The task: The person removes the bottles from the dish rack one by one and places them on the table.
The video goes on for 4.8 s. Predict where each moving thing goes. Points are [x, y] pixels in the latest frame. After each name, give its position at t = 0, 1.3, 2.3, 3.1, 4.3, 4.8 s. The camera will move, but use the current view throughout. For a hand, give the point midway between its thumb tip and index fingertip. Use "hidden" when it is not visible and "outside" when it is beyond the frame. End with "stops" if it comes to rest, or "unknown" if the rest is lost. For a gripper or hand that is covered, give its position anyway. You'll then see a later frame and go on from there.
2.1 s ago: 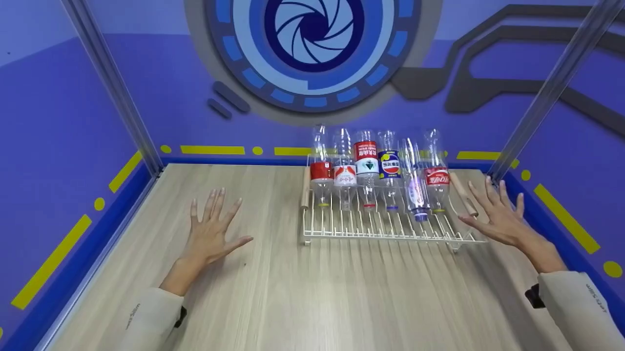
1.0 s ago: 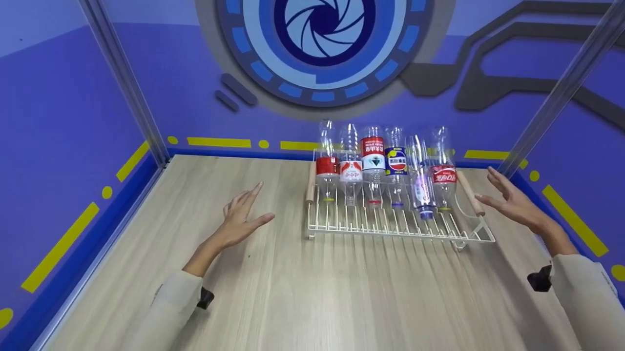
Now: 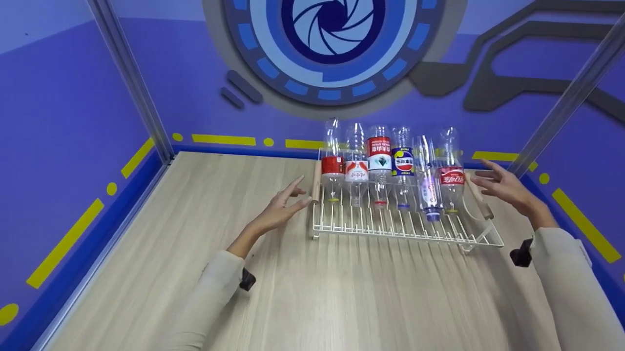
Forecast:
clear Coca-Cola bottle with red label: [451, 171] [449, 169] [454, 166] [465, 163] [420, 174] [398, 194]
left hand: [310, 191] [322, 195] stops
right hand: [477, 172] [457, 171] [463, 166] [472, 164] [432, 170] [411, 190]

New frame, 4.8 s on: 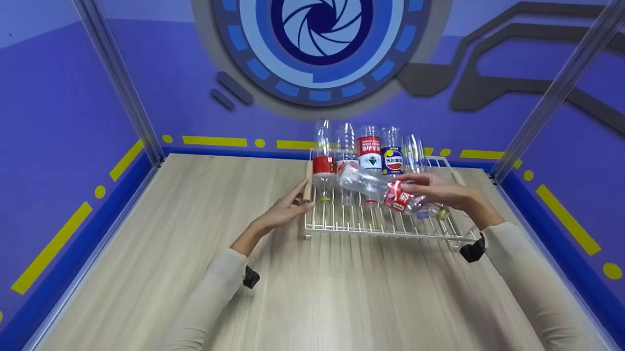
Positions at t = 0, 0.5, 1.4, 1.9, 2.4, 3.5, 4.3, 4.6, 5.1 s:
clear Coca-Cola bottle with red label: [388, 192] [376, 199] [369, 210] [354, 198] [335, 177] [295, 148] [270, 155] [275, 164] [283, 173]
left hand: [313, 193] [334, 199] [339, 214] [323, 205] [309, 191] [284, 178] [287, 183] [287, 189] [288, 195]
right hand: [401, 188] [389, 198] [387, 207] [424, 185] [457, 183] [465, 196] stops

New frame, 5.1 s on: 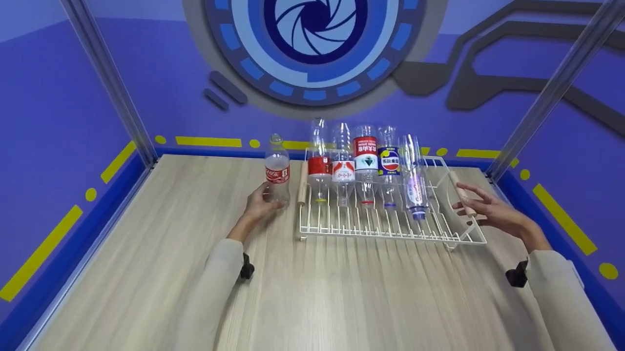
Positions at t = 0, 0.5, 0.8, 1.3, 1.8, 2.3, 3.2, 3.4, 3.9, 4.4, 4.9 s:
clear Ganten bottle with purple neck: [413, 178] [413, 178] [413, 178] [413, 178] [413, 178] [413, 178] [413, 178] [413, 178] [414, 177] [416, 174] [423, 166]
left hand: [283, 197] [284, 194] [287, 194] [277, 193] [294, 199] [308, 205] stops
right hand: [463, 197] [463, 196] [462, 196] [462, 196] [462, 195] [463, 196] [436, 183] [428, 188] [422, 194] [426, 191] [438, 182]

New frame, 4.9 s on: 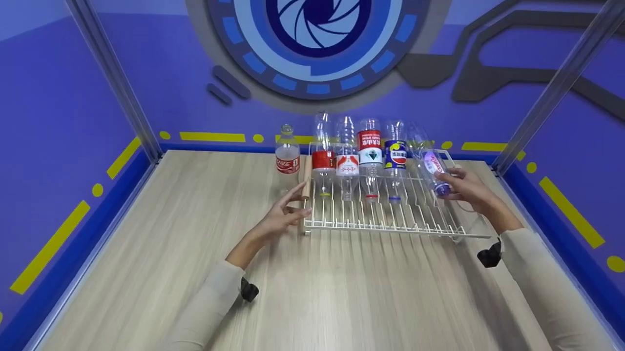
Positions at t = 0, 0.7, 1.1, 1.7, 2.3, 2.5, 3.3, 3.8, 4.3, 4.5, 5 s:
clear Ganten bottle with purple neck: [429, 159] [438, 150] [432, 144] [383, 177] [373, 192] [371, 197] [363, 206] [358, 204] [328, 180] [316, 177] [291, 149]
left hand: [311, 200] [311, 200] [311, 200] [311, 199] [310, 195] [315, 195] [330, 212] [325, 209] [305, 198] [299, 195] [283, 187]
right hand: [443, 176] [458, 164] [457, 161] [424, 177] [413, 190] [411, 193] [406, 202] [410, 198] [448, 185] [460, 183] [468, 185]

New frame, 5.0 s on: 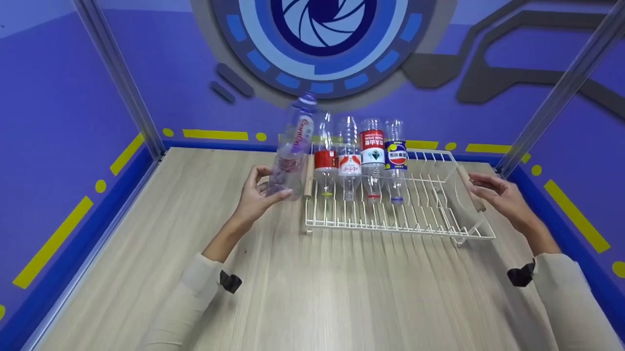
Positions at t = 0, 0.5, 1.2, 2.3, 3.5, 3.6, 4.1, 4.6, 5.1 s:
clear Ganten bottle with purple neck: [293, 148] [251, 138] [246, 155] [265, 163] stops
left hand: [284, 186] [266, 175] [265, 177] [269, 187] [282, 202] [289, 198] [313, 195] stops

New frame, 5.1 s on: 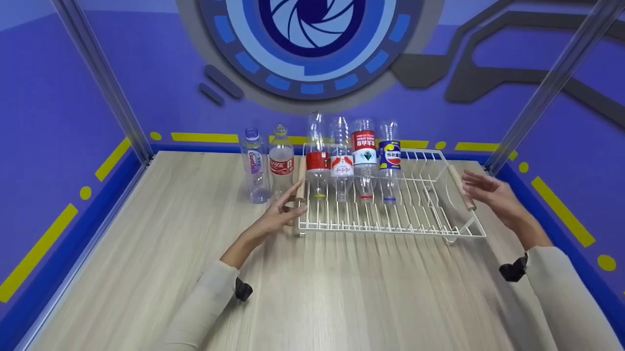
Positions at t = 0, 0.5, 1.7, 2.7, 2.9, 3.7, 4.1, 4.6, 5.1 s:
clear Pepsi bottle with blue label: [390, 160] [390, 160] [389, 160] [400, 160] [407, 158] [418, 146] [399, 159] [377, 184] [363, 197]
right hand: [464, 183] [428, 162] [398, 177] [419, 172] [427, 171] [446, 163] [429, 171] [410, 189] [397, 199]

